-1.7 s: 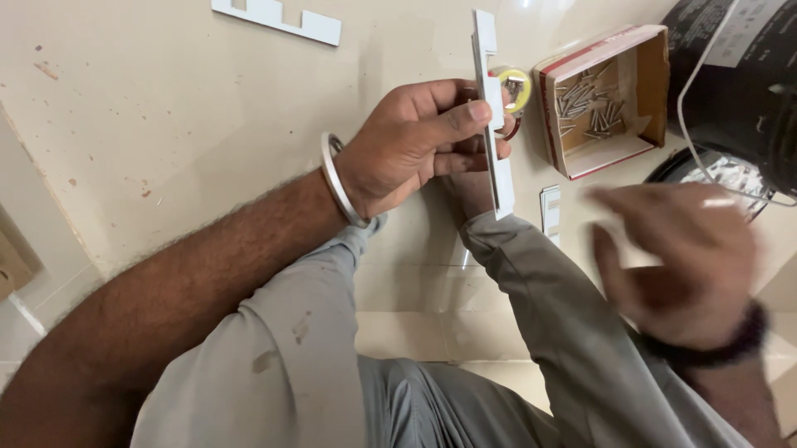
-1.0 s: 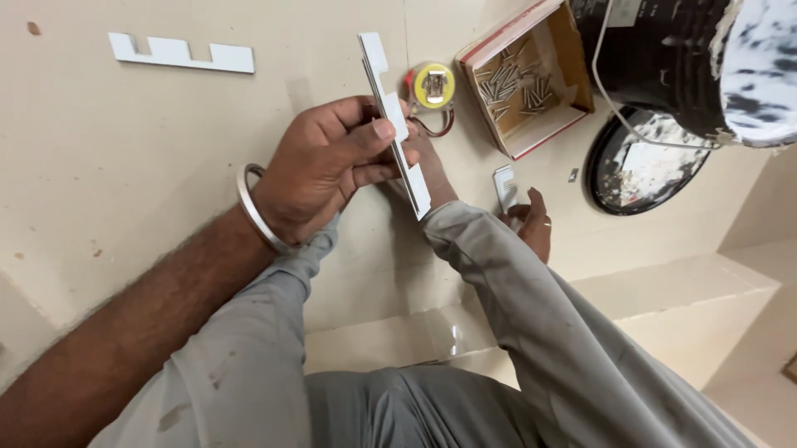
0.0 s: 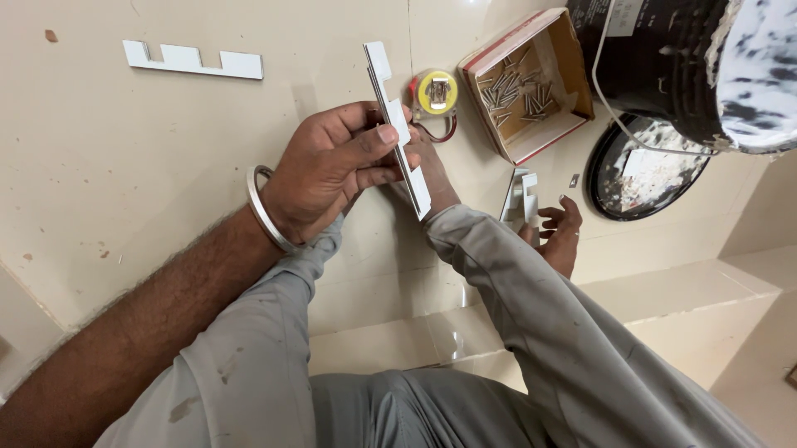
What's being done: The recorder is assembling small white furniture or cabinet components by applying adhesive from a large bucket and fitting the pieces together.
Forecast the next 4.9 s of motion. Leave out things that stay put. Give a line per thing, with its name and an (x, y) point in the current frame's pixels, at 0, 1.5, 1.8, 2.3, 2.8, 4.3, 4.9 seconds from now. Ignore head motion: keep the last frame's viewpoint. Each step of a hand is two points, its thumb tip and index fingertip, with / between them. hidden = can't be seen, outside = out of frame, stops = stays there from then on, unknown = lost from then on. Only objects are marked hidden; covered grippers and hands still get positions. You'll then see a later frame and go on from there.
stack of white notched strips: (397, 131) (415, 144) (398, 132) (388, 130) (387, 128) (387, 119) (387, 122)
white notched strip: (529, 207) hidden hidden (415, 124) (424, 106) (394, 117) (393, 120)
left hand: (384, 130)/(407, 121) (410, 152)/(433, 133) (388, 138)/(410, 125) (377, 132)/(398, 120) stops
right hand: (402, 140)/(387, 132) (478, 168)/(501, 113) (465, 146)/(486, 107) (424, 139)/(430, 97) (433, 136)/(458, 89) (424, 197)/(449, 115) (423, 200)/(440, 118)

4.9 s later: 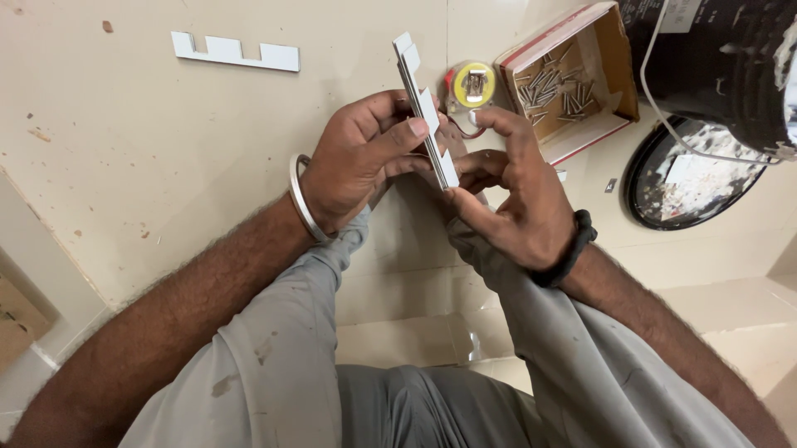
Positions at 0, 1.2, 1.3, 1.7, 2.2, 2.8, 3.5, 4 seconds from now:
stack of white notched strips: (425, 113) (434, 145) (436, 146) (438, 152) (430, 141) stops
white notched strip: (428, 112) (438, 143) (440, 145) (442, 151) hidden hidden hidden hidden
white notched strip: hidden hidden hidden hidden (549, 199) (549, 199) (552, 209) (547, 179)
left hand: (417, 122)/(435, 109) (420, 138)/(450, 139) (420, 141)/(451, 144) (424, 151)/(450, 151) (419, 140)/(442, 126) (418, 140)/(439, 124) (419, 139)/(435, 123) (426, 142)/(443, 133)
right hand: (455, 195)/(479, 112) (449, 243)/(481, 147) (448, 244)/(481, 146) (446, 246)/(485, 131) (552, 207)/(597, 185) (546, 210)/(596, 186) (542, 216)/(589, 194) (540, 195)/(592, 147)

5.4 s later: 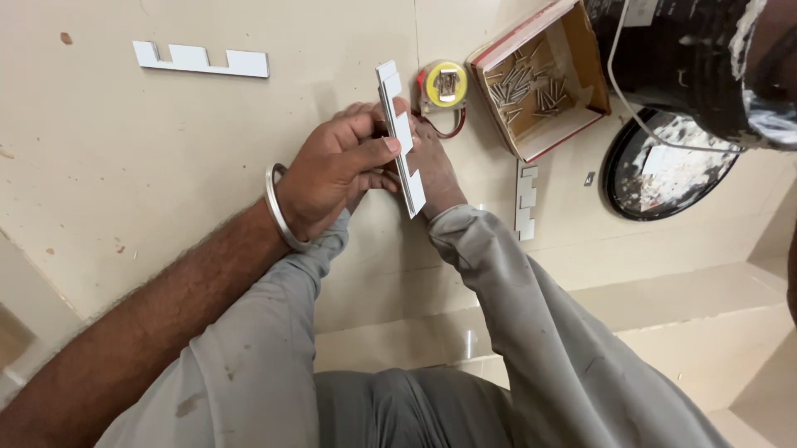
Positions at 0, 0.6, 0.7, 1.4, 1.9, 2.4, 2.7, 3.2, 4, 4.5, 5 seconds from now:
stack of white notched strips: (401, 138) (397, 136) (400, 137) (413, 155) (425, 182) (423, 182) (426, 181) (414, 153) (429, 153) (432, 156) (424, 143)
white notched strip: hidden hidden hidden hidden (465, 246) (469, 260) (463, 274) (470, 282) (448, 175) (439, 158) (428, 144)
left hand: (390, 141)/(410, 115) (393, 150)/(406, 121) (395, 154)/(400, 119) (398, 151)/(422, 142) (409, 180)/(441, 171) (413, 185)/(443, 184) (412, 178)/(440, 180) (399, 151)/(426, 152) (419, 154)/(435, 149) (421, 161)/(437, 151) (409, 148)/(430, 143)
right hand: (365, 159)/(366, 121) (373, 157)/(365, 142) (371, 160)/(360, 149) (657, 209)/(718, 73) (490, 265)/(471, 149) (500, 276)/(472, 155) (497, 285)/(451, 170) (496, 297)/(440, 201) (458, 176)/(496, 78) (442, 165)/(495, 80) (459, 174)/(506, 89)

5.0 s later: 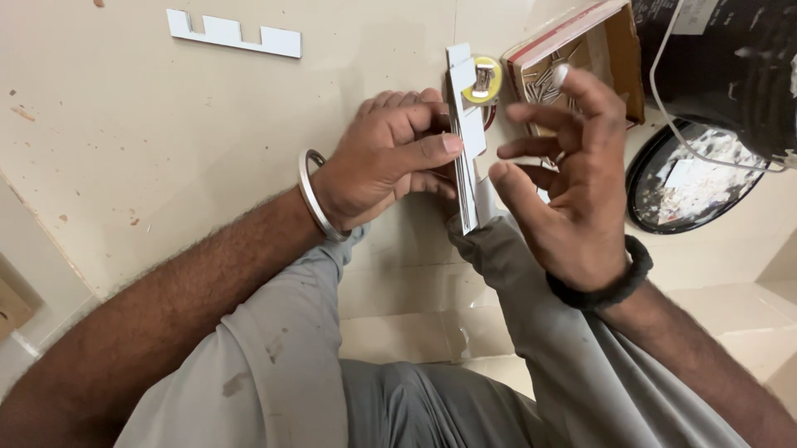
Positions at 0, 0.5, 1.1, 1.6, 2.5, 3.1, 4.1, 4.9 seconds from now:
stack of white notched strips: (466, 138) (453, 110) (458, 113) (461, 116) (490, 103) (506, 117) (484, 108) (467, 152)
white notched strip: (472, 139) (461, 115) (464, 118) (466, 122) hidden hidden hidden hidden
left hand: (452, 142)/(470, 140) (445, 126)/(472, 111) (449, 134)/(475, 115) (452, 141)/(471, 127) (482, 138)/(485, 106) (493, 154)/(485, 116) (490, 110)/(504, 80) (464, 136)/(475, 137)
right hand: (497, 173)/(562, 89) (478, 196)/(519, 99) (479, 197)/(519, 101) (481, 194)/(517, 99) (474, 192)/(506, 95) (485, 197)/(513, 95) outside outside

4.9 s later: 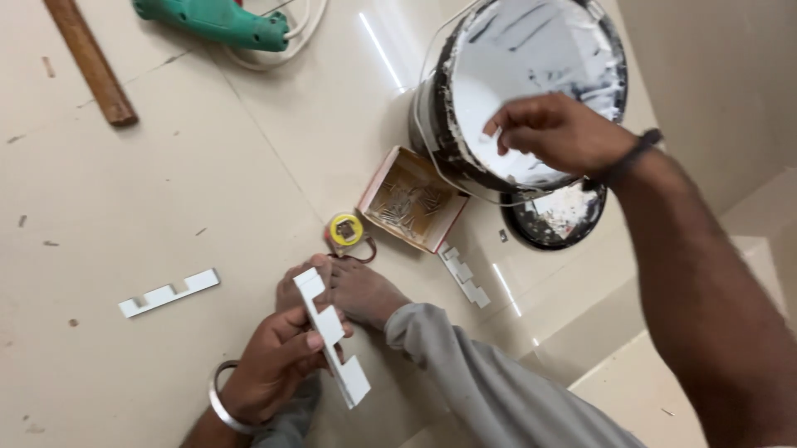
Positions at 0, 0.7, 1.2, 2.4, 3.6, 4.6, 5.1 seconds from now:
stack of white notched strips: (330, 336) (331, 347) (325, 347) (280, 305) (283, 300) (300, 302) (290, 303)
white notched strip: (463, 275) (463, 275) (463, 275) (463, 275) (452, 283) (368, 279) (297, 300)
left hand: (316, 333)/(336, 317) (312, 350)/(342, 329) (304, 349)/(342, 323) (258, 311)/(289, 279) (269, 304)/(289, 284) (292, 309)/(305, 284) (283, 311)/(298, 288)
right hand: (505, 142)/(488, 140) (372, 332)/(329, 301) (365, 341)/(318, 319) (451, 310)/(433, 296) (455, 292)/(482, 253) (401, 307)/(399, 252) (332, 328)/(319, 270)

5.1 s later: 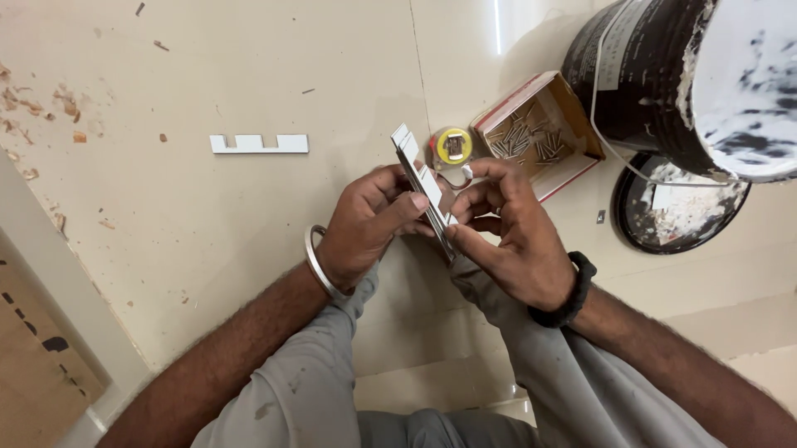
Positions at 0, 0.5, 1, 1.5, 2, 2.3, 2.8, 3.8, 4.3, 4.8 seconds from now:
stack of white notched strips: (423, 190) (428, 190) (421, 182) (422, 185) (434, 241) (438, 245) (435, 245) stops
left hand: (418, 195)/(432, 179) (422, 198)/(436, 181) (415, 191)/(429, 165) (419, 193)/(433, 177) (420, 224)/(447, 224) (430, 233)/(454, 240) (427, 235)/(450, 240) (430, 241)/(448, 251) (423, 235)/(443, 243) (422, 238)/(447, 240)
right hand: (454, 233)/(469, 167) (449, 235)/(466, 168) (454, 241)/(469, 170) (453, 241)/(466, 170) (482, 249)/(480, 189) (474, 241)/(457, 187) (517, 218)/(514, 183) (710, 96)/(703, 67) (738, 100)/(726, 112) (642, 170)/(622, 146)

